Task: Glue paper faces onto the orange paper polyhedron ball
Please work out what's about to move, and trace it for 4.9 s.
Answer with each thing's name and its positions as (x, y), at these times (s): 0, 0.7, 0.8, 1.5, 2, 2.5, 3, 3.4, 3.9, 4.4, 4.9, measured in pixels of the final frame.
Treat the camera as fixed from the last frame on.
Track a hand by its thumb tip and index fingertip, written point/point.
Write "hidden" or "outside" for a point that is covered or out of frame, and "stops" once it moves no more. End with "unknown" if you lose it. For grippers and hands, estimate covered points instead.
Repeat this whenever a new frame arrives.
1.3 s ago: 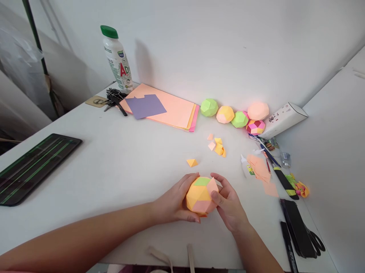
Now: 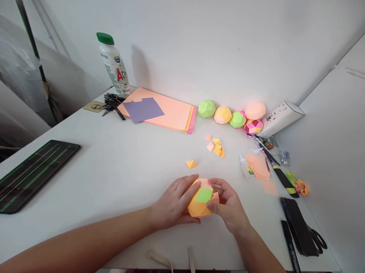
orange paper polyhedron ball with green and peach faces: (202, 199) (202, 213) (201, 215) (201, 215) (200, 210) (197, 224) (196, 234) (198, 238) (198, 241) stops
small white glue bottle: (246, 166) (246, 166) (246, 166) (246, 166) (248, 167) (241, 176) (227, 195) (226, 198) (225, 200) stops
left hand: (200, 222)/(202, 183) (194, 222)/(204, 187) (197, 220)/(206, 191) (198, 213)/(200, 210) (194, 193)/(196, 198) (194, 207)/(189, 210) (199, 211)/(193, 217) (199, 213)/(195, 221) (200, 218)/(193, 222) (199, 218)/(190, 223) (200, 217)/(189, 222)
right hand: (207, 201)/(209, 184) (208, 208)/(203, 204) (206, 211)/(202, 207) (207, 206)/(203, 205) (244, 167)/(247, 161) unknown

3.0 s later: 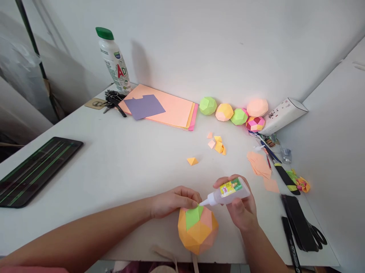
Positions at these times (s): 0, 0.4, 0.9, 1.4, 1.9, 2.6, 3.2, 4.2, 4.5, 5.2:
orange paper polyhedron ball with green and peach faces: (198, 229) (199, 233) (200, 235) (201, 236) (201, 237) (201, 236) (201, 235) (201, 233) (201, 232) (196, 231)
small white glue bottle: (229, 191) (227, 194) (226, 196) (226, 195) (226, 197) (225, 196) (220, 191) (216, 187) (221, 182) (240, 165)
left hand: (201, 207)/(195, 213) (201, 209)/(197, 216) (201, 213)/(195, 218) (201, 214)/(192, 218) (202, 213)/(191, 217) (202, 211)/(194, 217) (201, 211)/(198, 217) (201, 210)/(195, 217) (201, 208)/(193, 215) (196, 210)/(184, 214)
right hand: (236, 198)/(228, 183) (235, 204)/(225, 186) (233, 208)/(225, 188) (232, 206)/(226, 187) (232, 208)/(226, 189) (234, 203)/(223, 189) (230, 187)/(219, 182) (227, 177)/(216, 178) (230, 173)/(223, 174) (236, 167)/(239, 169)

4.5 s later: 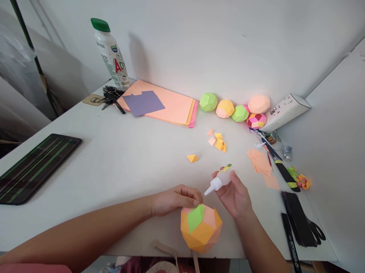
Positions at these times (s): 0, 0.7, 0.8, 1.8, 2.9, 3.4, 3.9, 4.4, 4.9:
orange paper polyhedron ball with green and peach faces: (201, 228) (196, 228) (196, 229) (196, 227) (195, 230) stops
small white glue bottle: (222, 179) (241, 162) (240, 162) (245, 163) stops
left hand: (201, 204)/(193, 212) (196, 207)/(184, 210) (195, 208)/(185, 211) (195, 207)/(190, 212) (195, 207)/(187, 212) (195, 208)/(186, 212) (193, 209)/(185, 212) (193, 209)/(184, 211) (196, 213)/(187, 213)
right hand: (231, 170)/(224, 171) (236, 164)/(240, 166) (235, 163)/(237, 166) (203, 211)/(203, 204) (205, 213)/(209, 208) (207, 214)/(210, 211) (208, 214)/(210, 211) (207, 213)/(210, 209) (202, 209)/(207, 206)

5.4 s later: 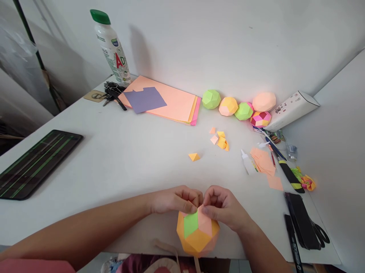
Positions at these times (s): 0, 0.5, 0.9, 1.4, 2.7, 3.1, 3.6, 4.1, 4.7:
orange paper polyhedron ball with green and peach faces: (198, 231) (199, 231) (206, 200) (202, 194) (202, 189) (202, 192) (203, 191) stops
left hand: (199, 214)/(187, 212) (200, 214)/(188, 213) (195, 192)/(206, 176) (200, 207)/(207, 171) (200, 203)/(205, 170) (199, 201)/(204, 173) (194, 190)/(203, 170) (201, 213)/(205, 172) (203, 211)/(202, 168)
right hand: (202, 209)/(207, 206) (201, 211)/(207, 206) (215, 197)/(221, 200) (211, 195)/(215, 192) (212, 188)/(212, 190) (213, 191)/(210, 190) (217, 188)/(211, 187) (221, 189)/(211, 185) (228, 186)/(218, 183)

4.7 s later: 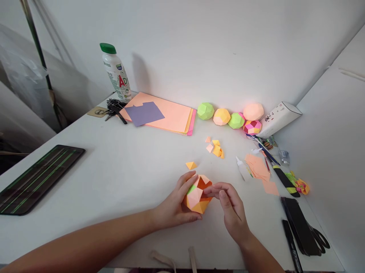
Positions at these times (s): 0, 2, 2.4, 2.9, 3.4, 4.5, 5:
orange paper polyhedron ball with green and peach faces: (198, 195) (200, 195) (200, 197) (201, 204) (199, 198) stops
small white glue bottle: (244, 169) (244, 169) (244, 169) (244, 169) (244, 168) (234, 192) (234, 194)
left hand: (200, 218)/(198, 176) (200, 219)/(199, 178) (201, 222)/(202, 180) (200, 227)/(202, 182) (198, 216)/(199, 179) (200, 217)/(203, 184) (199, 219)/(203, 185)
right hand: (222, 191)/(213, 189) (242, 184)/(225, 187) (195, 165)/(190, 164) (200, 170)/(198, 166) (240, 170)/(241, 162) (236, 203)/(231, 185) (235, 209)/(230, 185)

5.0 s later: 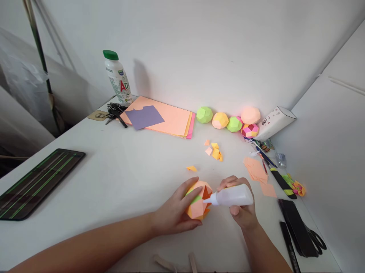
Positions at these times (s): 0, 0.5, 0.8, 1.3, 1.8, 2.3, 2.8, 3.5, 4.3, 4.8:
orange paper polyhedron ball with green and peach faces: (198, 201) (199, 201) (199, 201) (200, 201) (199, 201) (199, 201) (199, 201) (201, 207) (200, 208) (199, 205)
small white glue bottle: (233, 196) (232, 199) (232, 198) (233, 203) (233, 198) (233, 197) (235, 199) (235, 165) (239, 165) (239, 165)
left hand: (199, 222)/(203, 188) (199, 222)/(203, 188) (199, 222)/(203, 188) (199, 221)/(203, 188) (199, 222)/(202, 187) (199, 221)/(202, 188) (198, 220)/(202, 187) (199, 232)/(205, 191) (199, 235)/(205, 194) (198, 229)/(202, 190)
right hand: (234, 210)/(229, 188) (234, 215)/(228, 193) (233, 213)/(228, 191) (235, 222)/(228, 196) (232, 211)/(229, 192) (231, 207)/(228, 190) (236, 210)/(229, 193) (229, 168)/(234, 164) (211, 168)/(210, 167) (202, 169)/(199, 169)

